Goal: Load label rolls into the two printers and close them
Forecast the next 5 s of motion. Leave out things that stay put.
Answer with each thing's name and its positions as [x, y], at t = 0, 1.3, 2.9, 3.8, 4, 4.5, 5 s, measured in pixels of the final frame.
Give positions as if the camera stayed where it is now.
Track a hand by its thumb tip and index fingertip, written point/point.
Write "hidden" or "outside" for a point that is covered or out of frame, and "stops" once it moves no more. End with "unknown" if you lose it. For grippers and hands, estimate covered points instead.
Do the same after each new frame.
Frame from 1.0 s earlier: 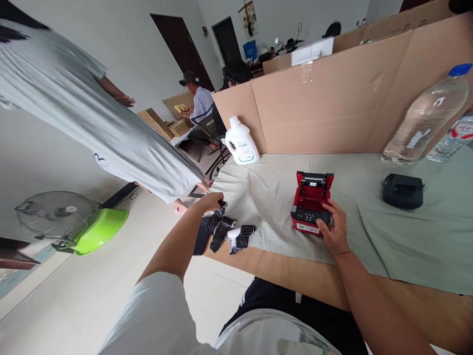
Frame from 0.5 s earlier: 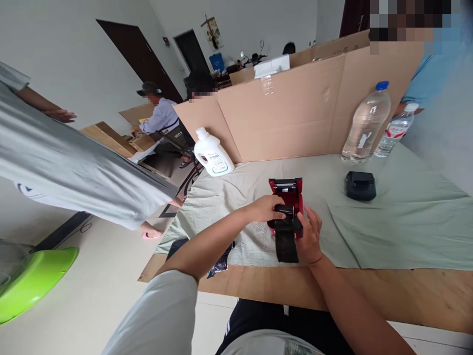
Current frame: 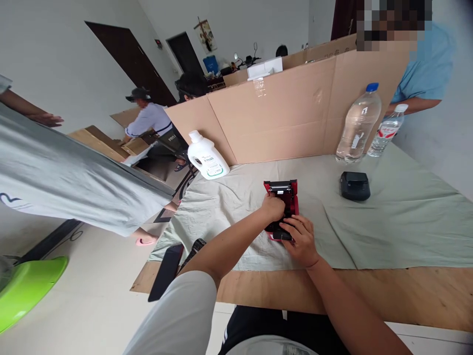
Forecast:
red and black label printer: [282, 210] [280, 212] [226, 191] stops
small black label printer: [355, 185] [355, 185] [355, 185] [314, 203] [288, 218] [282, 225] [284, 224]
left hand: [285, 214]/[281, 211] [274, 222]/[278, 212] [219, 193]/[211, 190] [291, 250]/[290, 231] [283, 243]/[281, 223] [274, 237]/[275, 219] [272, 222]/[273, 210]
right hand: [283, 234]/[280, 225] [278, 232]/[287, 213] [239, 204]/[242, 187] [311, 211]/[324, 199] [285, 227]/[296, 215] [281, 242]/[284, 224] [279, 243]/[281, 223]

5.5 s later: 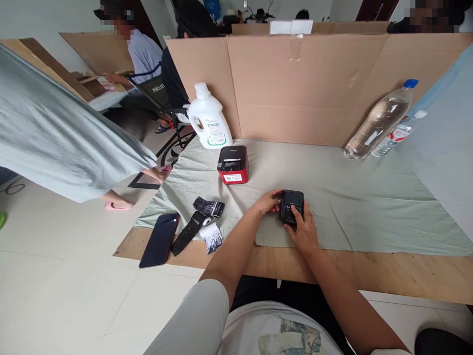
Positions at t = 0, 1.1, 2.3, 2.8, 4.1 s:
black patterned label roll: [210, 207] [210, 207] [210, 207] [210, 207] [237, 199]
black marbled label roll: hidden hidden [301, 200] [299, 201] [246, 254]
left hand: [281, 203]/[285, 189] [281, 204]/[287, 190] [295, 202]/[296, 197] [292, 202]/[293, 196] [237, 205]/[240, 186]
right hand: [288, 222]/[291, 205] [284, 222]/[289, 206] [308, 205]/[306, 192] [303, 204]/[301, 194] [302, 204]/[299, 195]

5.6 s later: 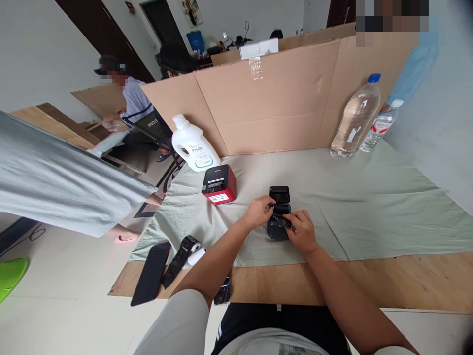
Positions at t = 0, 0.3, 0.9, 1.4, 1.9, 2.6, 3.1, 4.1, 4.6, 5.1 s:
red and black label printer: [219, 184] [219, 184] [219, 184] [219, 184] [219, 184] [219, 184] [219, 184] [219, 184] [220, 186] [273, 207]
small black label printer: [279, 216] [279, 216] [279, 215] [278, 219] [279, 219] [277, 221] [286, 210] [350, 177] stops
left hand: [271, 208]/[277, 204] [270, 209]/[278, 206] [273, 212]/[281, 213] [264, 200]/[269, 190] [276, 228]/[280, 216] [268, 226]/[269, 211] [268, 223]/[269, 210] [227, 200]/[225, 193] [205, 186]/[211, 183] [253, 212]/[255, 202]
right hand: [290, 224]/[282, 216] [289, 223]/[281, 216] [279, 229]/[279, 222] [278, 231]/[282, 224] [275, 232]/[281, 216] [271, 235]/[283, 213] [284, 221]/[298, 201] [285, 182]/[292, 168] unknown

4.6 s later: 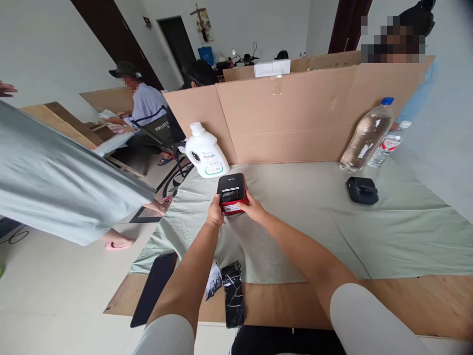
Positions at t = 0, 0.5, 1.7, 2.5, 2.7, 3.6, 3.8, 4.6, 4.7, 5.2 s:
red and black label printer: [232, 194] [292, 219] [297, 226] [297, 223] stops
black label roll: hidden hidden hidden [302, 225] [301, 226] [283, 227] [239, 235] [219, 240] stops
black label roll with long tail: [201, 257] [201, 257] [201, 257] [201, 257] [201, 257] [201, 257] [201, 257] [198, 261] [194, 269] [294, 225]
left hand: [219, 193]/[224, 191] [273, 223]/[272, 212] [283, 232]/[289, 214] [287, 211]/[280, 197] [288, 212]/[287, 207] [283, 228]/[283, 218] [243, 236]/[244, 228] [190, 268]/[201, 259] [190, 276]/[199, 265] [295, 237]/[299, 225]

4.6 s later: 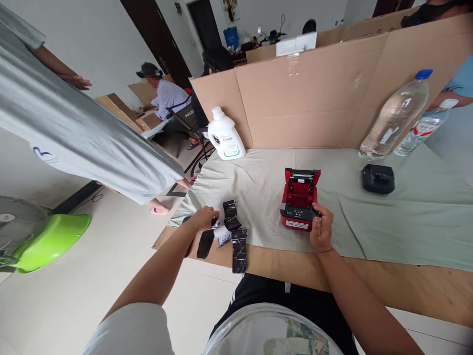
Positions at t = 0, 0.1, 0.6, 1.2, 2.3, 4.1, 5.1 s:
red and black label printer: [299, 202] [299, 202] [299, 202] [299, 202] [301, 201] [284, 196] [245, 161]
black label roll with long tail: [213, 223] [209, 226] [292, 200] [295, 206] [299, 205] hidden hidden
left hand: [207, 226]/[216, 222] [206, 231]/[214, 225] [291, 209]/[297, 201] [301, 204]/[299, 201] [286, 195]/[293, 188] [271, 200]/[269, 188] [234, 159]/[236, 160]
right hand: [316, 218]/[313, 208] [315, 218]/[313, 208] [297, 221]/[309, 208] [301, 221]/[299, 213] [298, 227]/[299, 221] [281, 216]/[301, 191] [281, 211]/[280, 200]

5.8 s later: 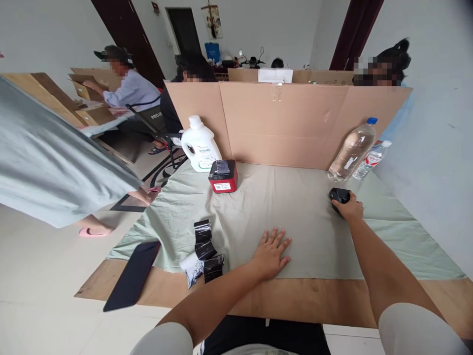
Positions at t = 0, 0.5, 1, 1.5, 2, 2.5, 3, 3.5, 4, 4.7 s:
small black label printer: [340, 198] [285, 231] [283, 238] [282, 236] [283, 236] [283, 238] [283, 238] [287, 235] stops
black patterned label roll: hidden hidden hidden hidden hidden hidden hidden [288, 232] [288, 228] [191, 231]
left hand: [290, 259]/[291, 240] [276, 248]/[277, 231] [268, 241]/[273, 227] [272, 232]/[275, 217] [272, 232]/[277, 217] [272, 233]/[276, 218] [270, 230]/[272, 220] [281, 229]/[286, 224] [286, 232]/[286, 228] [198, 237]/[195, 227]
right hand: [332, 199]/[351, 193] [283, 239]/[296, 221] [276, 250]/[284, 234] [283, 242]/[283, 235] [282, 242]/[282, 237] [283, 243]/[284, 238] [281, 243]/[293, 224] [284, 246]/[298, 226] [280, 248]/[295, 227] [276, 249]/[291, 227]

